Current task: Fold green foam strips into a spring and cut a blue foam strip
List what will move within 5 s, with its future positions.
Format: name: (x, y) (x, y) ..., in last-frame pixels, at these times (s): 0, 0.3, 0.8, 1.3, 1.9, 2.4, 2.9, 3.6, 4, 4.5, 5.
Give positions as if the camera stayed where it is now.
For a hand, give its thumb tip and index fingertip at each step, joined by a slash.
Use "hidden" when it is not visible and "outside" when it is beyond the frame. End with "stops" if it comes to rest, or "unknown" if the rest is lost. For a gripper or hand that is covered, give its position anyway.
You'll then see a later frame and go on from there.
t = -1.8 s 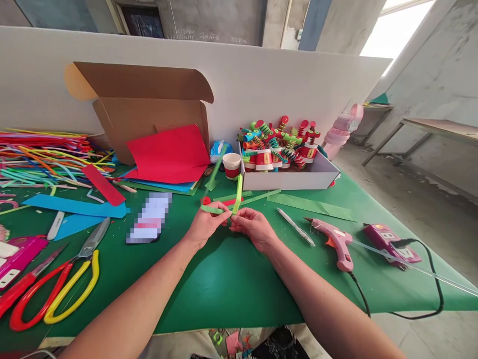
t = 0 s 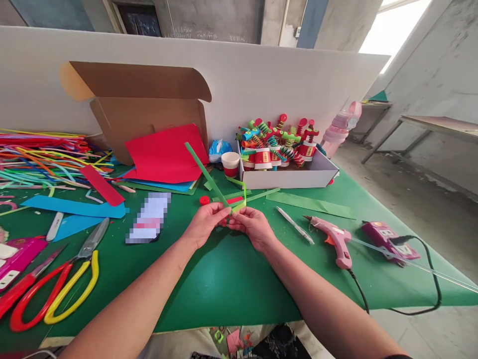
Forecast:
interfolded light and dark green foam strips: (232, 209) (232, 211) (231, 209) (231, 212) (228, 216) (229, 214) (230, 212) (229, 213) (230, 211) (228, 210) (231, 224)
left hand: (234, 208)/(228, 215) (234, 213)/(225, 219) (232, 212)/(224, 216) (233, 214)/(224, 219) (237, 214)/(226, 219) (232, 214)/(228, 216) (233, 211)/(226, 214) (233, 212)/(223, 216) (235, 212)/(229, 213) (236, 216)/(232, 212) (235, 230)/(230, 222)
right hand: (231, 212)/(237, 216) (232, 210)/(232, 208) (234, 210)/(235, 213) (232, 213)/(230, 216) (231, 212)/(233, 216) (229, 215)/(233, 216) (230, 213)/(232, 216) (229, 214)/(231, 217) (231, 213)/(233, 217) (229, 216)/(234, 214) (228, 229)/(236, 224)

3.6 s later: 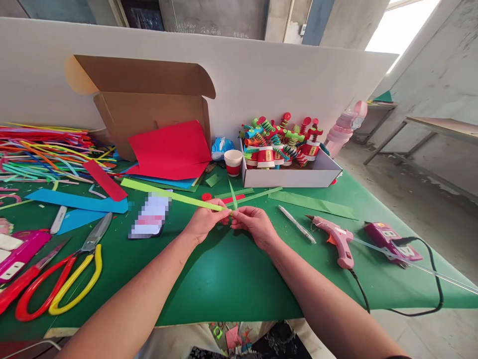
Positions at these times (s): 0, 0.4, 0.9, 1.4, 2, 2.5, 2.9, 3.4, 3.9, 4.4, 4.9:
interfolded light and dark green foam strips: (232, 210) (233, 209) (231, 208) (234, 222) (231, 220) (234, 229) (236, 228) stops
left hand: (236, 210)/(226, 214) (238, 210)/(231, 211) (239, 214)/(234, 210) (238, 228)/(232, 219) (237, 226)/(234, 218) (240, 234)/(241, 226) (244, 230)/(237, 225) (246, 227)/(238, 225) (247, 230)/(238, 225) (246, 230)/(237, 225) (246, 228)/(235, 227)
right hand: (231, 211)/(233, 215) (233, 210)/(236, 215) (232, 213)/(237, 212) (231, 226)/(238, 222) (235, 224)/(235, 219) (235, 236)/(239, 230) (237, 237)/(242, 229) (241, 232)/(245, 230) (239, 231)/(242, 230) (238, 231)/(242, 229) (236, 229)/(242, 234)

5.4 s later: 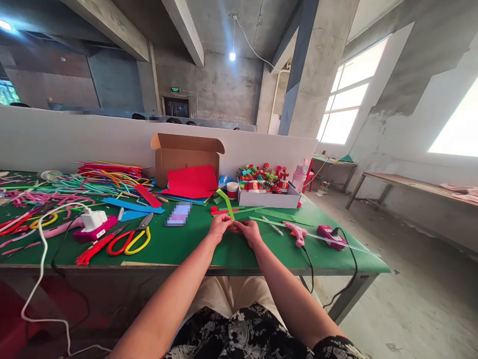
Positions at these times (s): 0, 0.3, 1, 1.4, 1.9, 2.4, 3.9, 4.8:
left hand: (238, 218)/(231, 220) (238, 219)/(232, 220) (238, 216)/(234, 219) (238, 217)/(234, 219) (239, 218)/(235, 220) (238, 217)/(235, 218) (228, 207)/(234, 214) (237, 215)/(233, 220)
right hand: (231, 221)/(235, 225) (231, 222)/(235, 225) (237, 218)/(238, 221) (235, 219)/(239, 219) (235, 218)/(238, 220) (237, 218)/(238, 221) (243, 214)/(245, 216) (235, 220)/(239, 223)

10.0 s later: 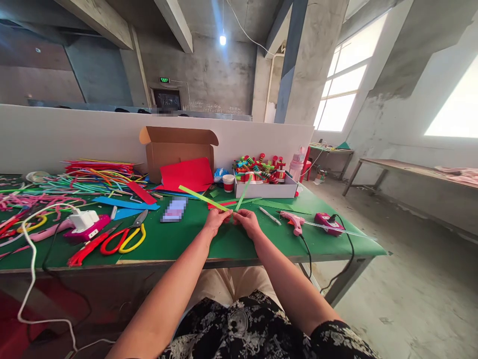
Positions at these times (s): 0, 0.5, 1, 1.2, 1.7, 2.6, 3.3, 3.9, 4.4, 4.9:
right hand: (231, 212)/(235, 217) (231, 212)/(237, 215) (232, 212)/(236, 213) (231, 213)/(234, 213) (232, 212)/(235, 213) (270, 199)/(271, 209) (229, 210)/(232, 214) stops

